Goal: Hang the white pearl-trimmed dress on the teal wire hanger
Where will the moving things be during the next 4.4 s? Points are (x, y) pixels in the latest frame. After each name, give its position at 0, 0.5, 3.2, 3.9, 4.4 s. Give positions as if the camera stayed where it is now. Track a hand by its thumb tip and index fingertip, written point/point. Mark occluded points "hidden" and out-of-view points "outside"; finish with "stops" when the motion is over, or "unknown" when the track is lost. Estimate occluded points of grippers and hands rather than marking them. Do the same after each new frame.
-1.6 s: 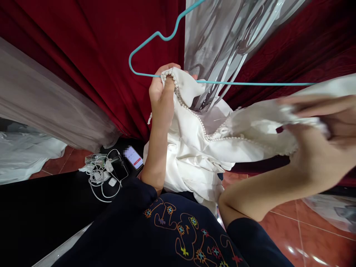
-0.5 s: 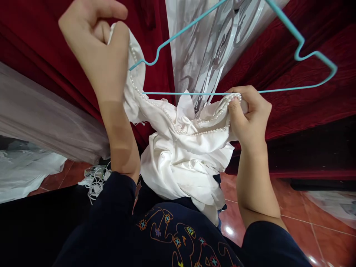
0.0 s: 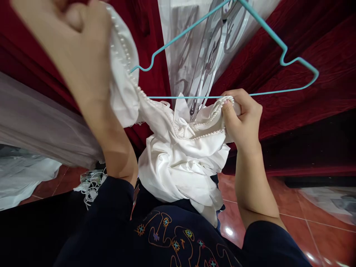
teal wire hanger: (209, 97) (209, 96) (204, 100) (197, 98) (198, 97)
white pearl-trimmed dress: (181, 156) (186, 155) (195, 147) (187, 150) (185, 147)
left hand: (97, 23)/outside (138, 66)/(162, 87) (179, 93)/(179, 101) (162, 102)/(161, 98) (110, 70)/(114, 55)
right hand: (224, 101)/(217, 102) (225, 101)/(219, 102) (290, 12)/outside (205, 102)/(204, 103) (207, 101)/(207, 104)

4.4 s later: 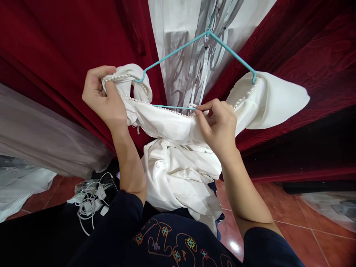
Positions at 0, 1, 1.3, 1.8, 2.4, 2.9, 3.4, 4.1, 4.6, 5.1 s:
teal wire hanger: (189, 108) (186, 107) (188, 105) (183, 105) (193, 106) (206, 108) (207, 110) (202, 106) (199, 110) (193, 108)
white pearl-trimmed dress: (179, 154) (176, 158) (178, 155) (181, 155) (183, 168) (177, 165) (180, 167) (187, 165) (189, 157) (187, 163)
left hand: (110, 85)/(114, 74) (149, 112)/(145, 100) (152, 100)/(149, 100) (146, 101)/(142, 101) (156, 110)/(152, 106) (110, 83)/(103, 86) (153, 65)/(141, 37) (170, 102)/(169, 103) (169, 104)/(167, 105) (170, 106)/(172, 106)
right hand: (197, 112)/(198, 114) (194, 111)/(197, 113) (221, 102)/(225, 91) (302, 88)/(301, 74) (213, 110)/(209, 103) (223, 111)/(220, 108) (221, 112)/(218, 110) (255, 118)/(278, 107) (326, 61)/(341, 53) (205, 104)/(203, 96)

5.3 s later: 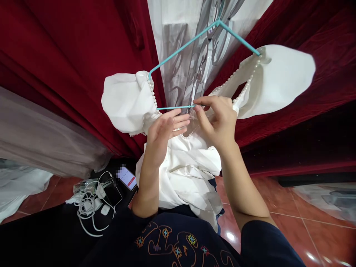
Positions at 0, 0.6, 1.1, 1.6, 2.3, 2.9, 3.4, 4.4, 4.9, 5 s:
teal wire hanger: (195, 106) (194, 105) (189, 104) (191, 104) (196, 103) (206, 101) (203, 103) (208, 100) (212, 97) (212, 97)
white pearl-trimmed dress: (188, 159) (183, 154) (180, 157) (185, 156) (183, 155) (186, 164) (181, 163) (182, 158) (181, 153) (181, 151)
left hand: (172, 112)/(181, 109) (117, 86)/(125, 71) (151, 112)/(149, 103) (149, 106)/(146, 107) (145, 107)/(140, 106) (154, 107)/(147, 107) (113, 115)/(117, 106) (157, 75)/(166, 66) (147, 72)/(160, 68) (147, 71)/(160, 68)
right hand: (197, 107)/(193, 104) (200, 108)/(195, 109) (195, 108)/(192, 106) (269, 68)/(275, 58) (301, 67)/(308, 75) (229, 110)/(234, 109) (214, 111)/(219, 117) (214, 108)/(220, 114) unknown

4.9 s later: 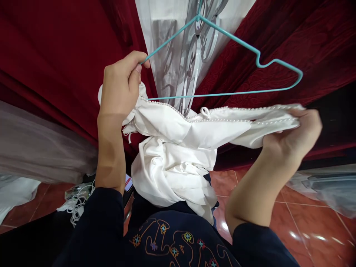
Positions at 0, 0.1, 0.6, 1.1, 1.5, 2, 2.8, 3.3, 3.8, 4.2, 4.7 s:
teal wire hanger: (203, 96) (202, 96) (191, 94) (185, 95) (184, 95) (172, 93) (171, 96) (174, 95) (188, 100) (187, 103) (199, 103)
white pearl-trimmed dress: (175, 152) (176, 150) (177, 146) (177, 147) (177, 146) (177, 154) (179, 154) (180, 156) (184, 161) (181, 163) (177, 161)
left hand: (138, 72)/(151, 68) (137, 71)/(151, 68) (134, 68)/(151, 64) (121, 86)/(123, 62) (88, 81)/(91, 71) (122, 117)/(114, 113) (141, 92)/(145, 96) (149, 96)/(152, 98) (156, 103)/(160, 103) (163, 109)/(166, 108) (108, 114)/(106, 105)

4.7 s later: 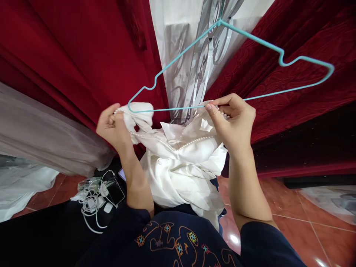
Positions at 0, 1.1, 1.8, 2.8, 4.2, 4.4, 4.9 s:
teal wire hanger: (209, 105) (208, 106) (202, 103) (195, 105) (192, 105) (192, 104) (195, 101)
white pearl-trimmed dress: (184, 162) (188, 161) (192, 161) (190, 159) (179, 159) (183, 156) (187, 154)
left hand: (120, 113)/(118, 104) (170, 97)/(180, 98) (168, 95)/(172, 106) (169, 98)/(173, 105) (146, 115)/(139, 112) (154, 105)/(160, 103) (151, 103)/(157, 105)
right hand: (205, 107)/(210, 109) (207, 105)/(208, 109) (230, 123)/(245, 108) (204, 106)/(200, 98) (200, 105)/(197, 106) (201, 105)/(197, 104) (260, 61)/(260, 60)

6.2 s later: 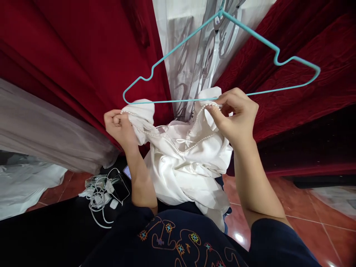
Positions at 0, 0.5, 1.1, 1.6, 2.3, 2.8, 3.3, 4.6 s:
teal wire hanger: (209, 99) (221, 101) (212, 99) (215, 96) (215, 97) (208, 99) (203, 102) (198, 102)
white pearl-trimmed dress: (186, 162) (187, 159) (192, 161) (199, 160) (198, 155) (195, 156) (193, 159) (186, 154)
left hand: (124, 112)/(121, 112) (128, 64)/(134, 53) (198, 107)/(201, 114) (191, 95)/(201, 101) (190, 95)/(201, 101) (191, 96)/(200, 103) (185, 107)/(202, 103) (148, 115)/(144, 111)
right hand: (205, 107)/(215, 112) (211, 109)/(222, 114) (210, 106)/(217, 113) (225, 115)/(228, 115) outside (289, 25)/(303, 35) (208, 104)/(204, 101) (208, 102)/(205, 102)

